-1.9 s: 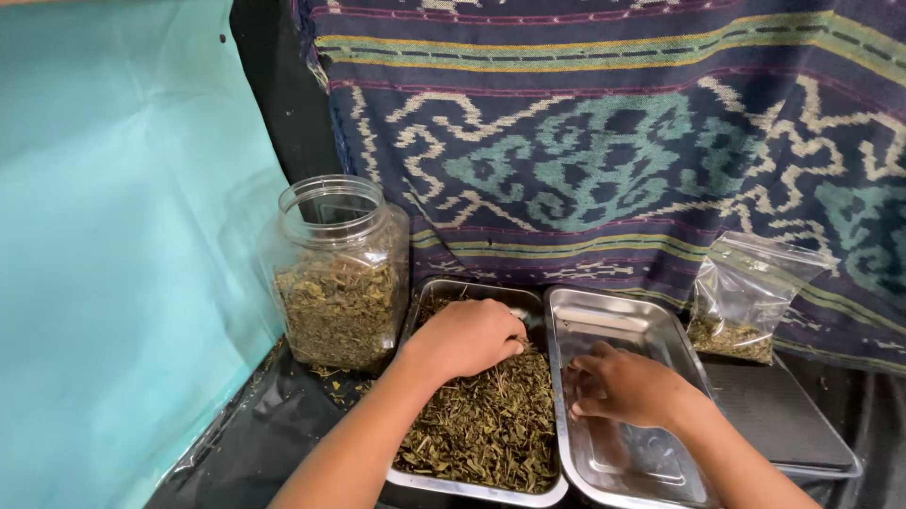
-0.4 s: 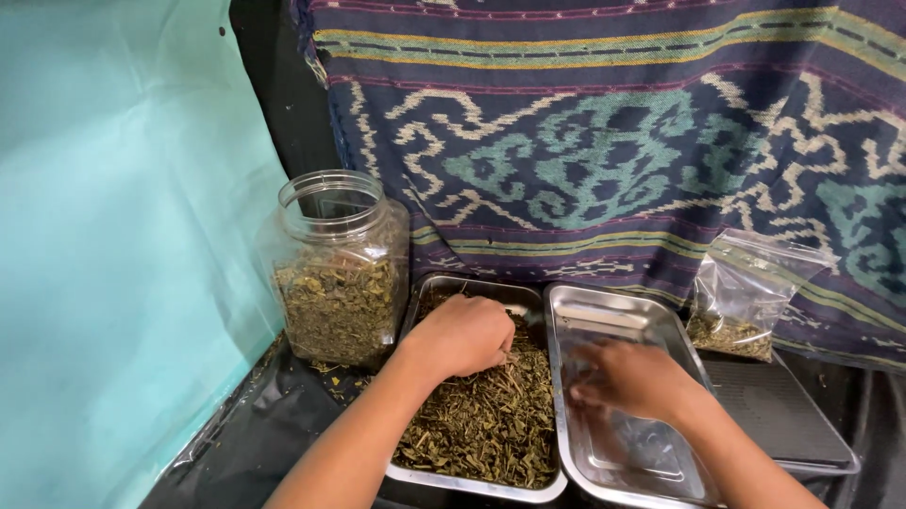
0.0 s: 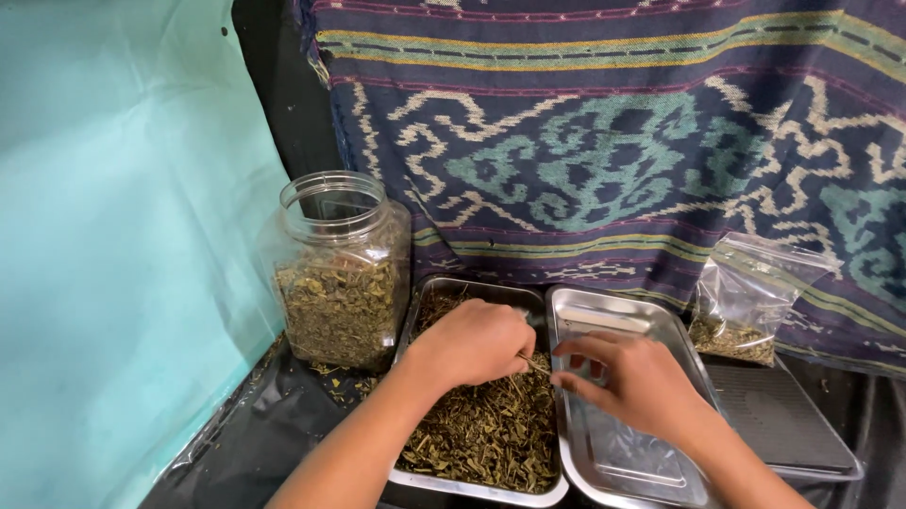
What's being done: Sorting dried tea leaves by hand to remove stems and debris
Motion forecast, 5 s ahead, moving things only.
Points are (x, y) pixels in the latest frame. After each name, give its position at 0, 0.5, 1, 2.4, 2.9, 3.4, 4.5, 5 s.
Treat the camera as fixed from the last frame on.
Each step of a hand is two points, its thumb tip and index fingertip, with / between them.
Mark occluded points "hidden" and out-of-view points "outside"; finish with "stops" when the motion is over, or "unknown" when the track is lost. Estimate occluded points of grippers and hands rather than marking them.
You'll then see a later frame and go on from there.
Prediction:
long pale tea stem: (538, 368) (545, 372) (547, 373) (545, 358) (545, 358) (554, 352) hidden hidden
left hand: (523, 369)/(523, 360) (536, 384)/(538, 367) (542, 383)/(537, 366) (538, 361)/(536, 355) (519, 352)/(520, 356) (513, 381)/(527, 355) (515, 375)/(505, 382) (550, 359)/(548, 358)
right hand: (556, 381)/(558, 357) (555, 387)/(555, 374) (557, 380)/(556, 373) (557, 375)/(554, 363) (564, 375)/(560, 367) (577, 369)/(573, 373) (595, 360)/(620, 378) (565, 381)/(570, 381)

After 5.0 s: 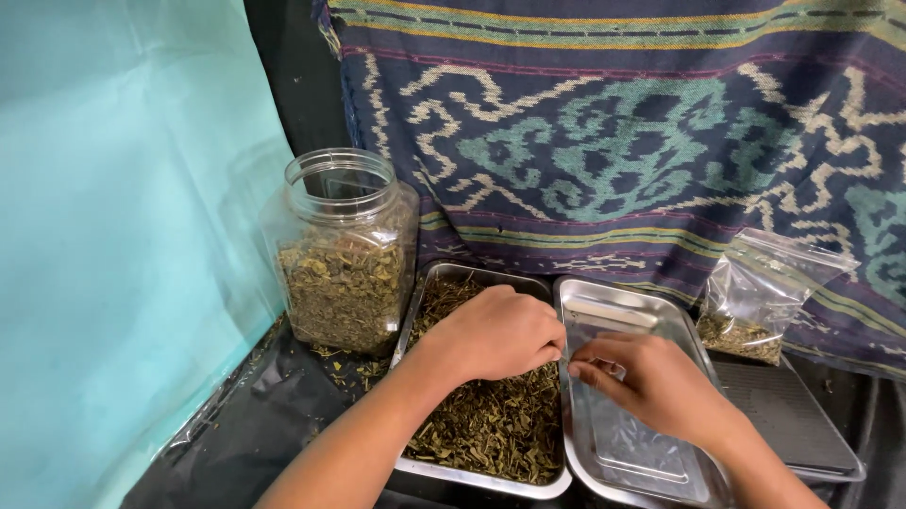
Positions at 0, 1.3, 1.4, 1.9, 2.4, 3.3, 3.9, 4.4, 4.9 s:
left hand: (559, 351)/(555, 349) (505, 358)/(487, 367) (504, 354)/(491, 369) (556, 370)/(551, 366) (544, 358)/(543, 363) (477, 335)/(482, 359) (484, 339)/(484, 357) (545, 370)/(534, 370) (527, 362)/(519, 375)
right hand: (573, 373)/(577, 373) (586, 400)/(583, 376) (582, 400)/(578, 377) (569, 380)/(569, 372) (592, 385)/(589, 364) (581, 397)/(576, 372) (581, 396)/(575, 369) (567, 383)/(567, 365) (574, 377)/(573, 374)

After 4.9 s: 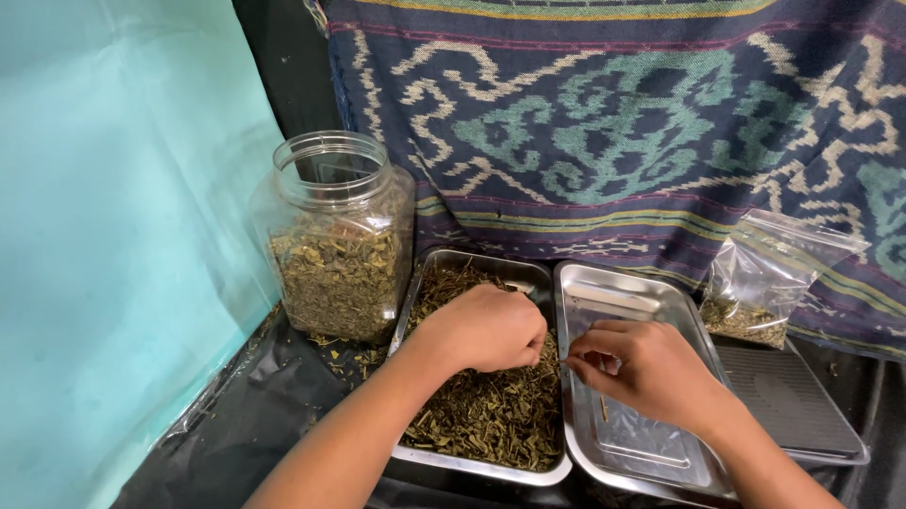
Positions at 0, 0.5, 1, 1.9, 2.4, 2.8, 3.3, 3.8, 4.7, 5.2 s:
left hand: (527, 349)/(519, 362) (534, 350)/(507, 353) (511, 337)/(496, 357) (541, 339)/(538, 348) (485, 321)/(485, 346) (468, 320)/(473, 343) (470, 321)/(474, 347) (512, 330)/(500, 353) (506, 334)/(486, 354) (470, 319)/(475, 338)
right hand: (575, 364)/(574, 361) (584, 361)/(580, 356) (599, 355)/(606, 365) (591, 362)/(589, 360) (607, 360)/(616, 359) (598, 372)/(595, 356) (592, 379)/(588, 356) (580, 370)/(575, 344) (574, 363)/(568, 357) (602, 354)/(594, 352)

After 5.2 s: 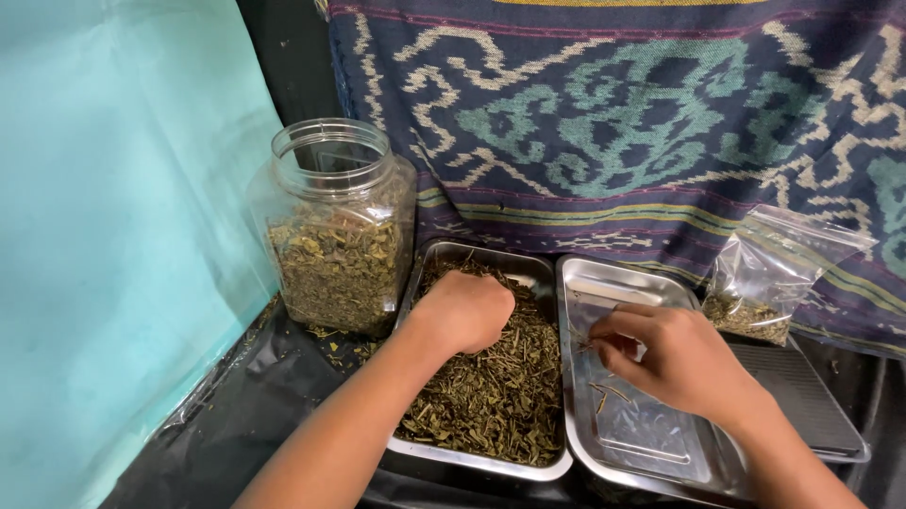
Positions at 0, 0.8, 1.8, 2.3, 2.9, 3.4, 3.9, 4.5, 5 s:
thin bent tea stem: hidden hidden (569, 349) (585, 338) hidden hidden hidden hidden hidden
left hand: (471, 311)/(476, 329) (474, 306)/(479, 324) (542, 324)/(523, 323) (471, 303)/(474, 326) (553, 333)/(541, 331) (570, 352)/(565, 331) (473, 314)/(476, 339) (554, 343)/(539, 344) (525, 323)/(511, 332)
right hand: (605, 347)/(596, 346) (599, 355)/(594, 345) (585, 354)/(584, 354) (599, 342)/(601, 343) (578, 367)/(579, 338) (599, 350)/(607, 364) (607, 363)/(599, 344) (569, 367)/(573, 349) (584, 358)/(585, 357)

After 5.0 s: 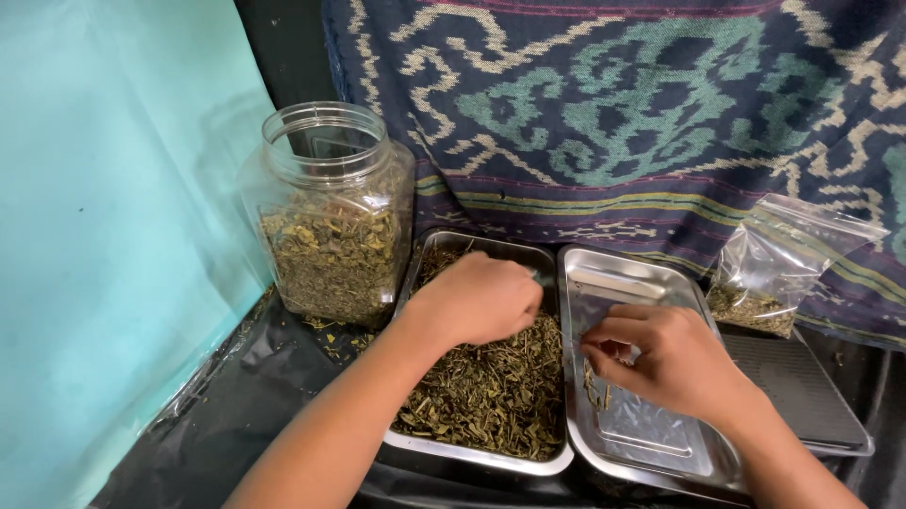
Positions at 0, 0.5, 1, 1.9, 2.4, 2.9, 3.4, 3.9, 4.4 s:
small dried tea leaf: hidden hidden hidden hidden hidden (568, 339) (530, 218) hidden hidden
left hand: (527, 317)/(511, 326) (489, 331)/(473, 320) (554, 349)/(553, 343) (559, 351)/(548, 343) (544, 334)/(546, 336) (562, 337)/(556, 340) (519, 214)/(510, 233) (304, 126)/(308, 138) (498, 271)/(499, 254)
right hand: (586, 353)/(587, 351) (574, 367)/(570, 332) (573, 361)/(570, 338) (571, 363)/(570, 357) (579, 354)/(573, 345) (578, 352)/(573, 344) (578, 351)/(577, 345) (581, 346)/(580, 339) (561, 371)/(555, 352)

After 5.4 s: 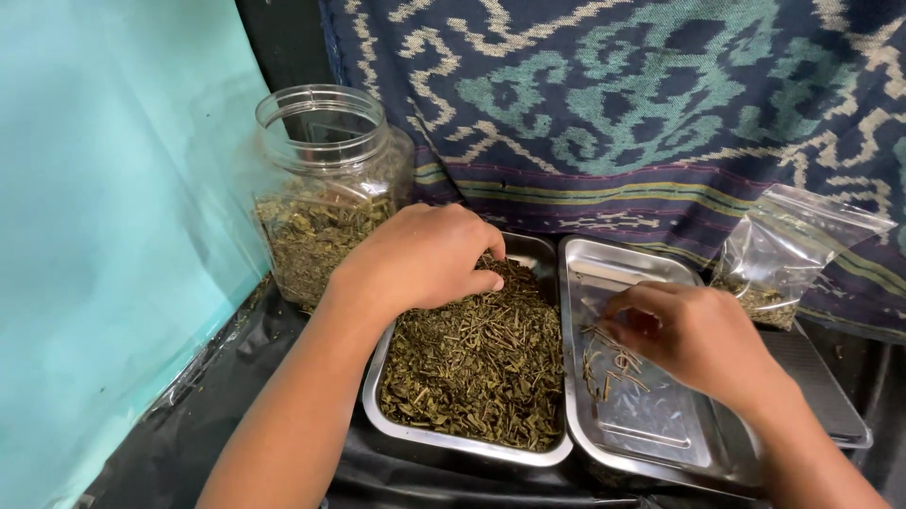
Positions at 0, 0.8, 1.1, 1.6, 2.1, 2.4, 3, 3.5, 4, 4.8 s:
left hand: (496, 285)/(499, 259) (456, 292)/(440, 290) (438, 265)/(448, 281) (445, 272)/(449, 277) (464, 265)/(463, 284) (464, 261)/(468, 276) (552, 329)/(554, 323) (569, 342)/(562, 345) (547, 321)/(547, 328) (505, 293)/(462, 310)
right hand: (606, 332)/(609, 318) (618, 341)/(609, 321) (613, 346)/(601, 322) (606, 352)/(598, 325) (597, 355)/(589, 333) (589, 371)/(580, 348) (587, 351)/(573, 302) (580, 346)/(590, 335) (605, 326)/(611, 325) (615, 349)/(608, 326)

